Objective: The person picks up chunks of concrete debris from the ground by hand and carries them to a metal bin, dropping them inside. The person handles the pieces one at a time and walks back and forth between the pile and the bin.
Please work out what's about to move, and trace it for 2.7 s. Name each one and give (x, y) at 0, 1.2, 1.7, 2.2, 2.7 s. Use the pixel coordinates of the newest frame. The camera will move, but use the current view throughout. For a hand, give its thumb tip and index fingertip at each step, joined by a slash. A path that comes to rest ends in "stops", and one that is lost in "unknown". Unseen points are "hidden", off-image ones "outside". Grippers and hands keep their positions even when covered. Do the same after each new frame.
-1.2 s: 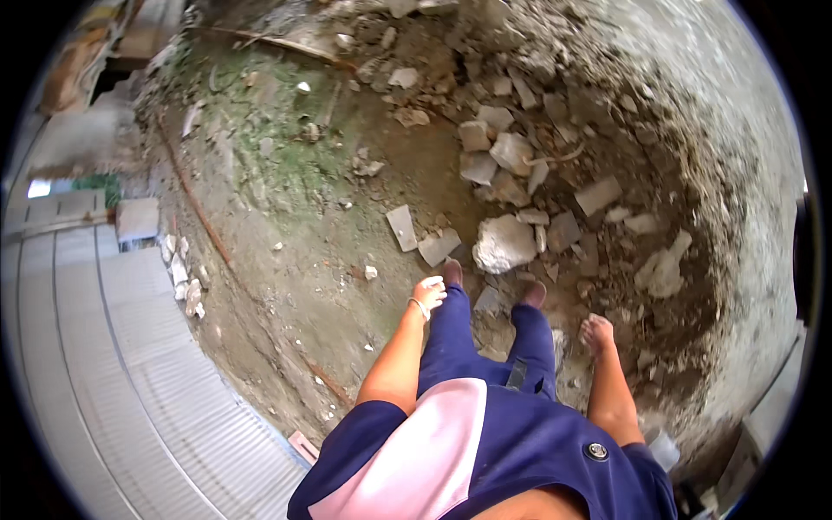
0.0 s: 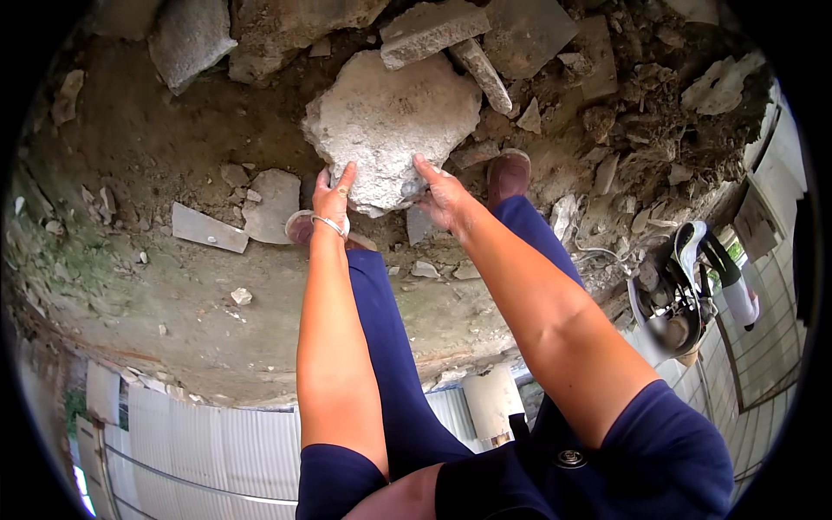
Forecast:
large flat white concrete chunk: (390, 127) (381, 205) (367, 207) (352, 207) (349, 220)
left hand: (348, 167)/(329, 168) (378, 235)/(382, 229) (390, 225)/(383, 231) (386, 217)/(374, 229) (380, 220)/(372, 237)
right hand: (417, 159)/(406, 170) (305, 0)/outside unknown

